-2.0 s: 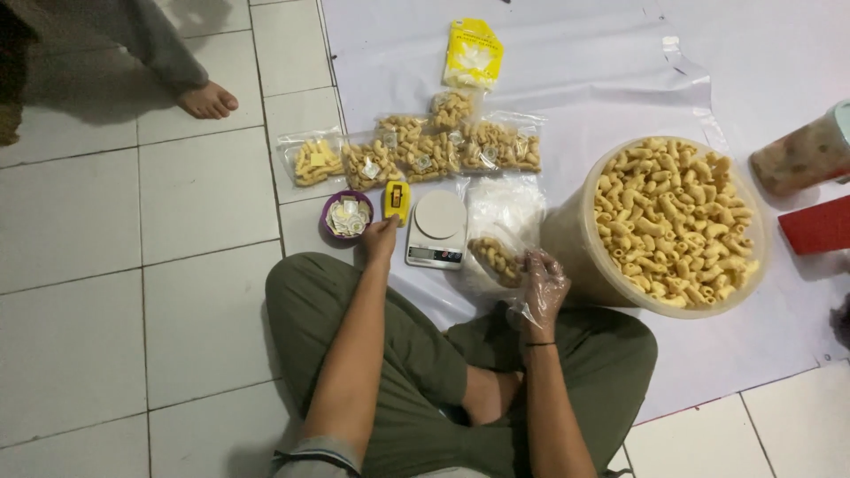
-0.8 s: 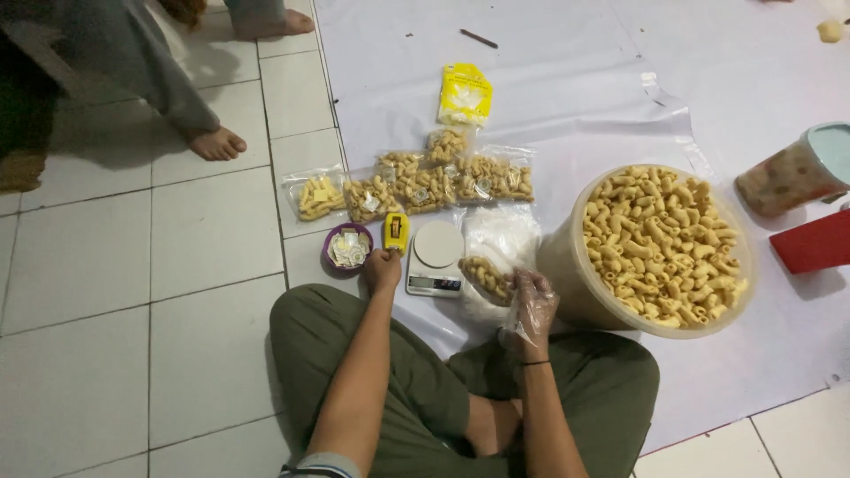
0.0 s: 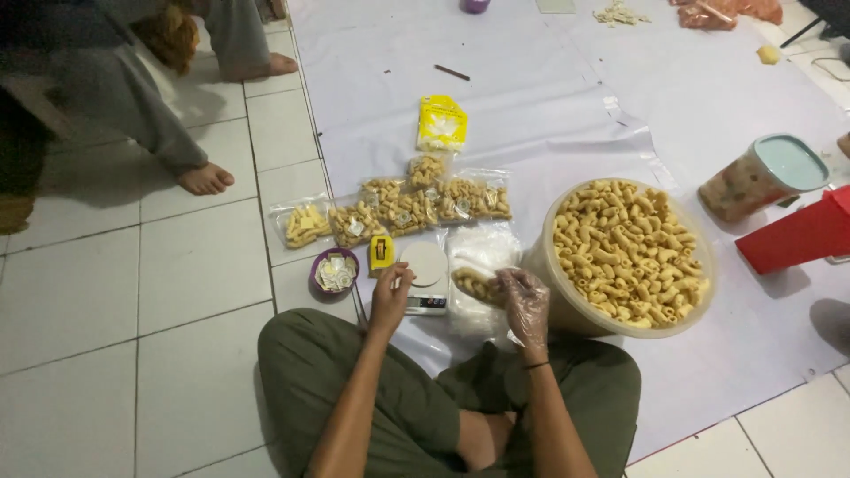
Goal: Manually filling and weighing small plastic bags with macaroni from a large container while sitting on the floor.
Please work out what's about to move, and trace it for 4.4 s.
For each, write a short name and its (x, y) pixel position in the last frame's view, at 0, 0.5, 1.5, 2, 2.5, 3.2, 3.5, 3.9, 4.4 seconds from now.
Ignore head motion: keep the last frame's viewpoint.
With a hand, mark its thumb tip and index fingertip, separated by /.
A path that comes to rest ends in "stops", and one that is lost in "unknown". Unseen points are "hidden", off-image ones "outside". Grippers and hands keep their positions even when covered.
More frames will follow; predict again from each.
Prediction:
clear plastic bag filled with macaroni: (478, 285) (478, 309) (475, 325) (467, 326) (463, 328) (463, 323) (459, 324) (463, 323) (441, 319)
left hand: (411, 270)/(413, 271) (470, 297)/(478, 287) (475, 301)/(452, 263) (468, 302)/(456, 287) (458, 287)/(452, 285) (460, 298)/(456, 292) (460, 296)/(459, 299) (469, 304)/(460, 303) (440, 282)/(433, 286)
right hand: (499, 267)/(499, 270) (491, 277)/(488, 280) (480, 295)/(479, 295) (477, 303)/(472, 300) (469, 302)/(467, 299) (474, 287)/(479, 290) (473, 282)/(475, 290) (478, 283)/(477, 291) (450, 302)/(459, 288)

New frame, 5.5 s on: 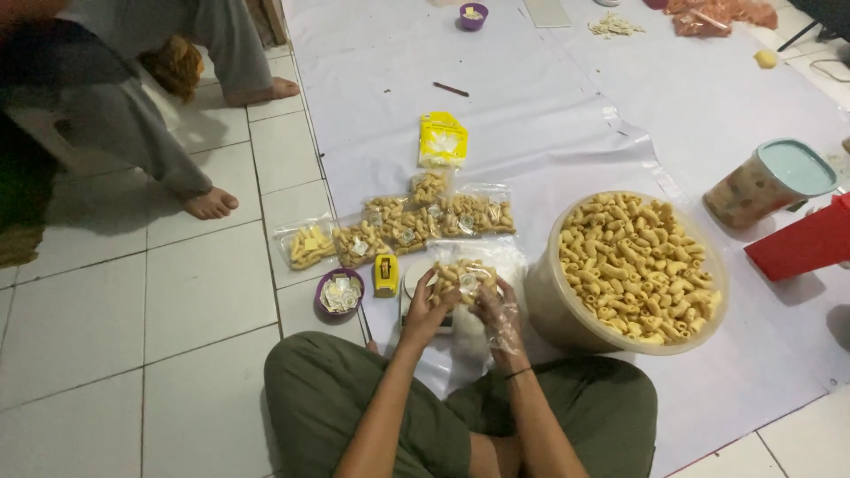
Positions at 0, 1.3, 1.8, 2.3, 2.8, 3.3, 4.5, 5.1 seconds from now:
clear plastic bag filled with macaroni: (462, 280) (463, 255) (486, 194) (472, 209) (478, 181) stops
clear plastic bag: hidden hidden hidden hidden hidden (498, 267) (502, 314) (501, 308)
left hand: (455, 292)/(431, 274) (468, 224)/(454, 207) (473, 195)/(459, 185) (471, 202)/(453, 190) (474, 212)/(476, 209) (490, 329)/(500, 315) (496, 308)/(488, 297) (484, 293)/(480, 289)
right hand: (482, 291)/(494, 279) (487, 235)/(487, 232) (495, 172)/(501, 166) (470, 203)/(475, 199) (498, 207)/(503, 199) (489, 329)/(500, 291) (528, 312)/(526, 307) (527, 299)/(533, 281)

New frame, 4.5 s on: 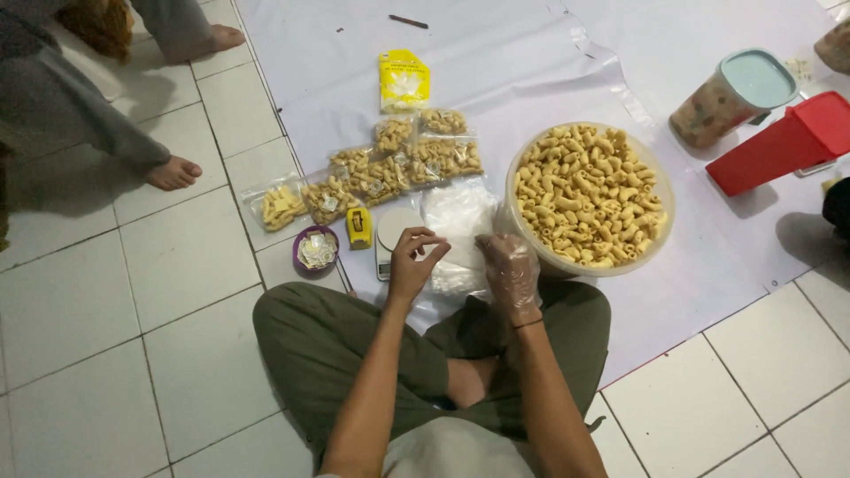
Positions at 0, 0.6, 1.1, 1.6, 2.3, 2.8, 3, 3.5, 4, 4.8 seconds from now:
clear plastic bag: (458, 252) (455, 247) (458, 252) (466, 250) (466, 241) (474, 237) (476, 235) (476, 235) (476, 250) (476, 256)
handful of macaroni: hidden hidden hidden hidden hidden hidden hidden (571, 194) (487, 209) (479, 222)
left hand: (450, 247)/(442, 237) (435, 233)/(432, 230) (443, 243)/(440, 239) (455, 241)/(444, 242) (459, 216)/(453, 214) (471, 200)/(470, 193) (474, 205)/(473, 193) (473, 203)/(479, 197) (471, 222)/(482, 208) (469, 228)/(487, 209)
right hand: (479, 248)/(477, 242) (474, 235)/(480, 217) (475, 227)/(486, 211) (491, 235)/(492, 232) (487, 224)/(490, 220) (532, 219)/(536, 211) (538, 221)/(537, 214) (557, 203)/(557, 192) (478, 217)/(486, 201) (482, 235)/(481, 227)

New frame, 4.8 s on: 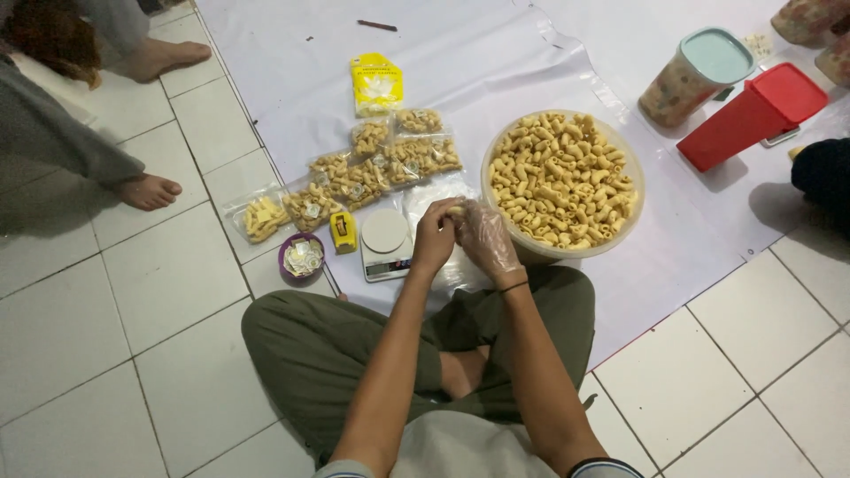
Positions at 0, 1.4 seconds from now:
right hand: (461, 225)/(459, 217) (517, 224)/(531, 205)

